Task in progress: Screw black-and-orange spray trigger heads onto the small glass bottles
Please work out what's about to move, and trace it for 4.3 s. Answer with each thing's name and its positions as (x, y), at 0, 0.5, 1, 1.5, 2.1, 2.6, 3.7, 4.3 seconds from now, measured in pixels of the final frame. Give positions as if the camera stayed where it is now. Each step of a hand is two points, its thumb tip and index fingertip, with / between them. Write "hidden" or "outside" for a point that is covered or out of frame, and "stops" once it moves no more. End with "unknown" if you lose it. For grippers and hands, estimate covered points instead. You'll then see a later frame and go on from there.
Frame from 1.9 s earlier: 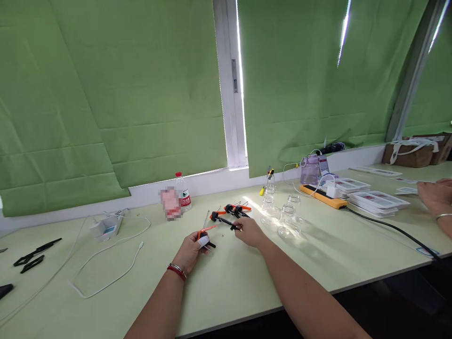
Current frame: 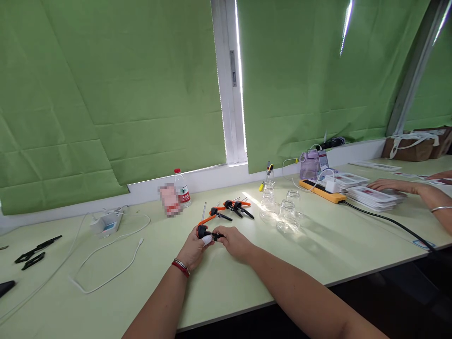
black-and-orange spray trigger head: (202, 231) (202, 227) (205, 223) (207, 222) (209, 224) (209, 228) (210, 238) (212, 244)
black pump tube with collar: (218, 235) (215, 237) (219, 241) (219, 242) (219, 243) (217, 244) (216, 246) hidden
left hand: (214, 237)/(208, 228) (200, 224)/(201, 216) (216, 235)/(203, 215) (223, 250)/(206, 213) (225, 251)/(208, 213) (223, 248)/(210, 216) (222, 253)/(215, 226) (222, 261)/(218, 234)

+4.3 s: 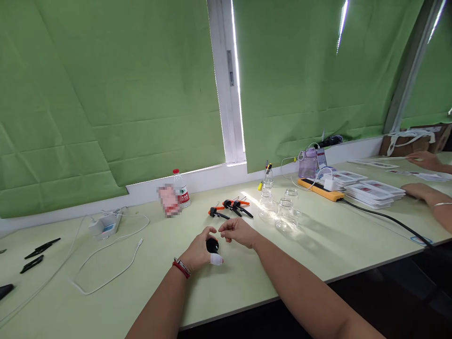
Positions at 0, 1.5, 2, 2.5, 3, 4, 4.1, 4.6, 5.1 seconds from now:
right hand: (221, 235)/(219, 233) (216, 251)/(213, 253) (215, 250)/(214, 252) (216, 247)/(214, 250) (215, 245)/(216, 250) (216, 249)/(215, 249) (217, 248)/(216, 249) (218, 252)/(218, 250) (218, 254)/(218, 250)

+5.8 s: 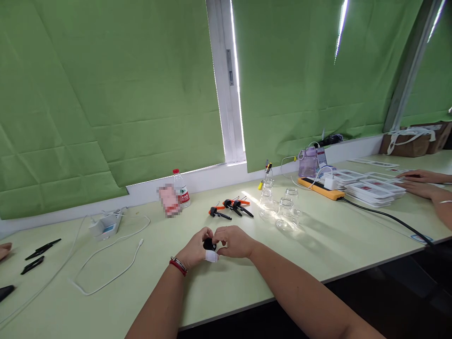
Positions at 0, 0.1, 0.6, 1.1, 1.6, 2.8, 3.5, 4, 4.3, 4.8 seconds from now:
left hand: (216, 258)/(214, 240) (216, 258)/(214, 240) (216, 258)/(213, 241) (216, 259)/(214, 241) (217, 259)/(214, 241) (219, 253)/(212, 235) (218, 253)/(213, 234) (218, 249)/(211, 232) stops
right hand: (219, 255)/(219, 250) (218, 255)/(220, 250) (218, 250)/(214, 249) (218, 247)/(218, 251) (219, 247)/(216, 251) (219, 242)/(217, 245) (219, 240)/(217, 244) (219, 240)/(216, 244) (219, 240)/(216, 244) (219, 238)/(215, 241)

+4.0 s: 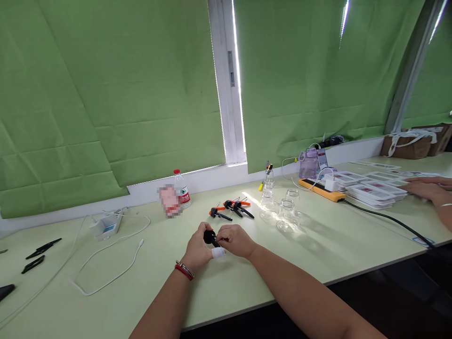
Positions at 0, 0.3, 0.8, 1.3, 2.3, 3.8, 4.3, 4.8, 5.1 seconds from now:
black-and-orange spray trigger head: (208, 236) (208, 236) (209, 236) (210, 235) (208, 240) hidden (208, 239) (204, 233) (193, 227)
black pump tube with collar: (215, 243) (215, 243) (215, 243) (218, 246) (221, 236) hidden (225, 240) (221, 233) (207, 220)
small clear glass bottle: (285, 216) (285, 216) (285, 216) (285, 216) (285, 216) hidden (285, 214) (278, 215) (273, 216)
left hand: (219, 250)/(212, 233) (220, 249)/(212, 232) (220, 249)/(212, 233) (219, 251)/(213, 233) (210, 230)/(199, 220) unknown
right hand: (220, 241)/(216, 245) (220, 241)/(217, 245) (219, 239)/(216, 241) (220, 240)/(216, 241) (223, 238)/(223, 239) (258, 200)/(262, 190) (280, 216)/(295, 202) unknown

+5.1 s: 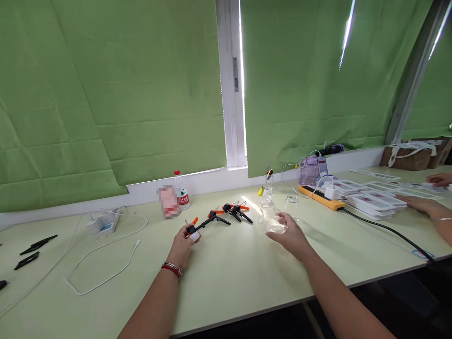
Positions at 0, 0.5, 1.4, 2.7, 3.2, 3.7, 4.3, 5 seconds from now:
black-and-orange spray trigger head: (191, 229) (187, 228) (202, 233) (202, 239) stops
black pump tube with collar: (205, 223) (203, 222) (220, 232) (221, 240) stops
small clear glass bottle: (272, 221) (237, 217) (226, 236) (226, 243) stops
left hand: (200, 232)/(195, 225) (195, 231)/(190, 223) (211, 242)/(207, 228) (214, 246)/(213, 231) stops
right hand: (269, 231)/(276, 215) (241, 208)/(243, 210) (232, 220)/(233, 223) (231, 222)/(230, 230) (231, 228)/(227, 221) (232, 225)/(226, 223) (232, 220)/(227, 229) (232, 221)/(227, 228)

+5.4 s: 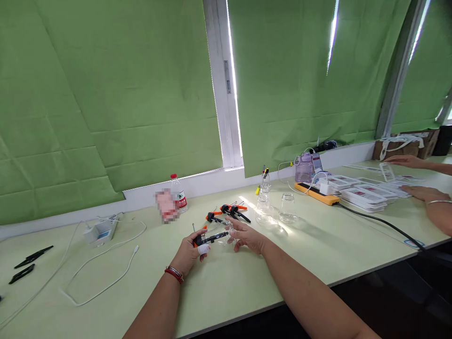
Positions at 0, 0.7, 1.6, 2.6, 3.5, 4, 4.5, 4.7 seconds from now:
right hand: (229, 231)/(226, 219) (230, 226)/(226, 226) (232, 219)/(228, 234) (230, 229)/(225, 226) (229, 229)/(225, 219) (230, 221)/(226, 229) (230, 222)/(225, 226) (233, 219)/(227, 231)

